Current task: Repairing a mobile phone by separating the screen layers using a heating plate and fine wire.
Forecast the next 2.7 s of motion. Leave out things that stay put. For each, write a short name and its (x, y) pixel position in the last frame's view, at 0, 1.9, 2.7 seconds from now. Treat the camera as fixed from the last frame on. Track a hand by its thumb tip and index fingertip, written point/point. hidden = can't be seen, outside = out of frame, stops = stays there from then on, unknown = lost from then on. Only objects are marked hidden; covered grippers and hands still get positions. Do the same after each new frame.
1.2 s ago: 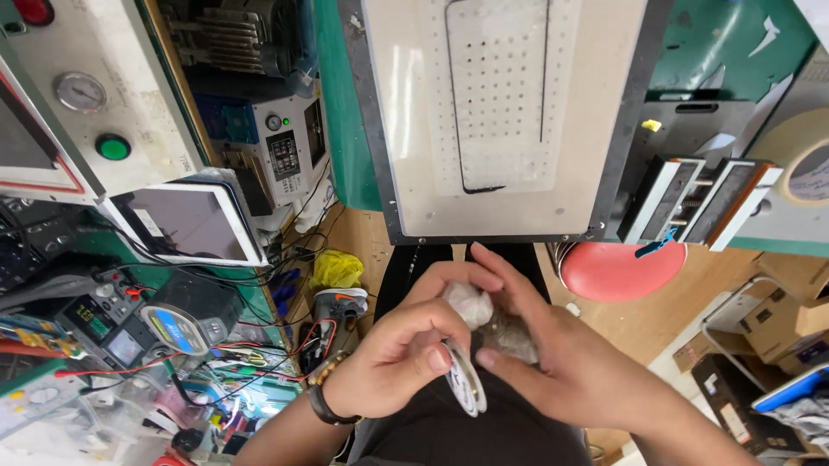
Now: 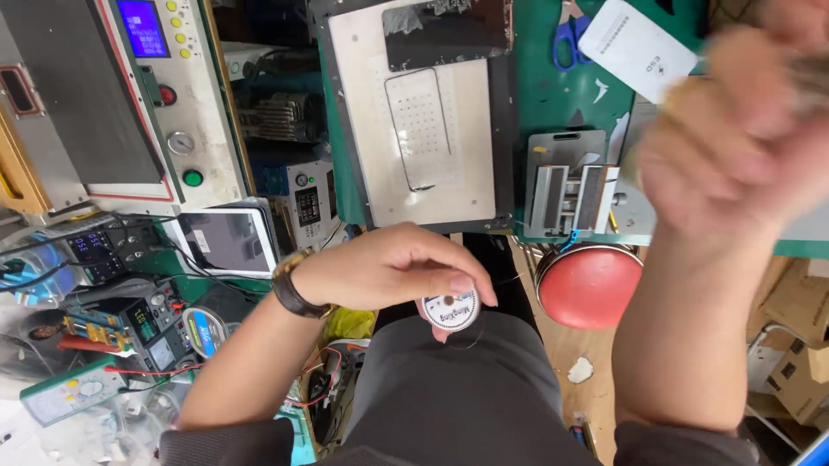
black phone with glue residue: (447, 32) (447, 32) (353, 173)
left hand: (471, 277)/(497, 294) (300, 86)/(300, 54) (298, 212)/(295, 159)
right hand: (694, 47)/(663, 61) outside (353, 178)/(341, 163)

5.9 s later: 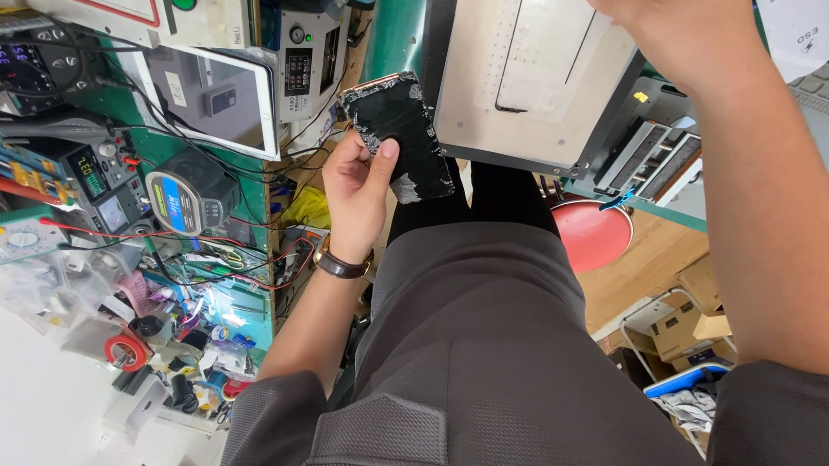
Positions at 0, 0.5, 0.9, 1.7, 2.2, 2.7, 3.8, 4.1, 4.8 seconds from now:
black phone with glue residue: (399, 136) (414, 81) (386, 109) (563, 64) (541, 63) (524, 70) (513, 67) stops
black-bordered screen glass with film: (544, 45) (545, 59) (537, 59) (722, 198) (656, 318) (600, 395) outside outside hidden
translucent perforated mat: (540, 36) (545, 49) (542, 52) (718, 200) (655, 318) (593, 393) outside outside outside
left hand: (391, 142)/(390, 157) (399, 86)/(378, 119) (371, 125)/(379, 126) (554, 68)/(562, 34) (556, 85)/(539, 33) (549, 166)/(574, 114) outside outside outside
right hand: (613, 4)/(661, 8) (576, 54)/(591, 60) (555, 64)/(578, 12) (706, 234)/(766, 205) (650, 355)/(693, 338) (592, 430)/(617, 421) outside outside outside

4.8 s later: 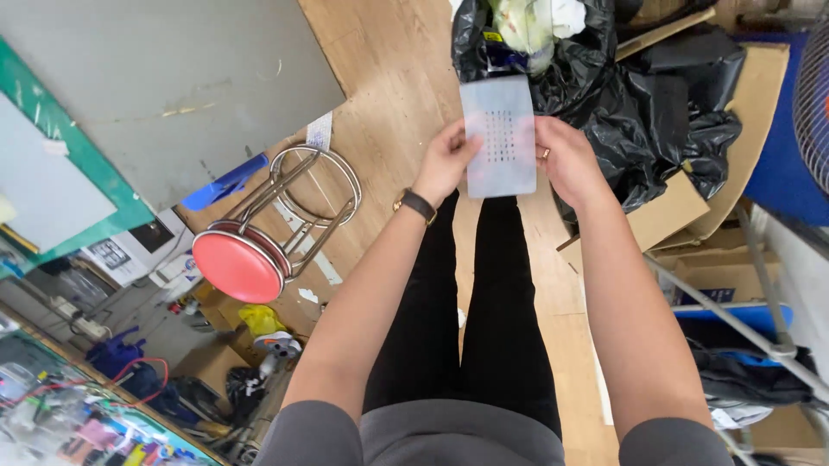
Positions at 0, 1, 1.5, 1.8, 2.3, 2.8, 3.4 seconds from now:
translucent perforated mat: (499, 136) (154, 360) (48, 287) outside outside stops
left hand: (478, 148)/(472, 130) outside outside (25, 443)/(37, 431) (33, 432)/(52, 420) outside outside
right hand: (532, 133)/(523, 133) (100, 395)/(92, 374) unknown

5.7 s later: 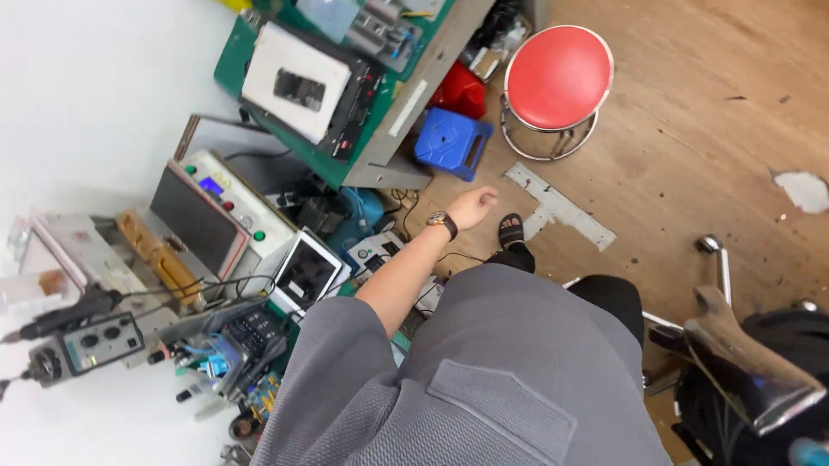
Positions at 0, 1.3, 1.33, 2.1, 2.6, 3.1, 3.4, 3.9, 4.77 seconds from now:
teal rotary tool with metal rod: hidden (300, 56) (293, 53) outside (276, 37) (277, 43) (284, 46) (282, 46) outside
left hand: (499, 200)/(506, 193) (266, 85)/(267, 76) (262, 82)/(265, 73) (301, 65)/(271, 56) (291, 62)/(277, 63) (281, 70)/(271, 67) (275, 70)/(268, 69) (275, 70)/(268, 68) (259, 62)/(254, 55)

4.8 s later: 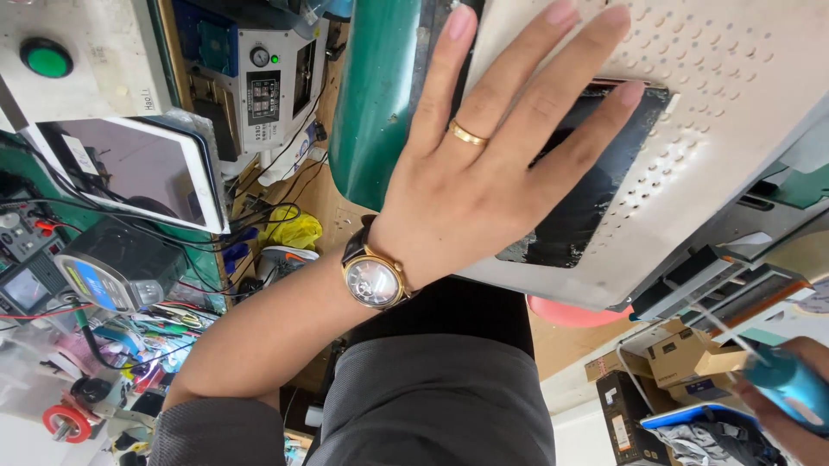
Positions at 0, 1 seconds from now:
left hand: (589, 93)/(631, 71) (567, 114)/(544, 112)
right hand: (748, 392)/(762, 373) (746, 378)/(732, 386)

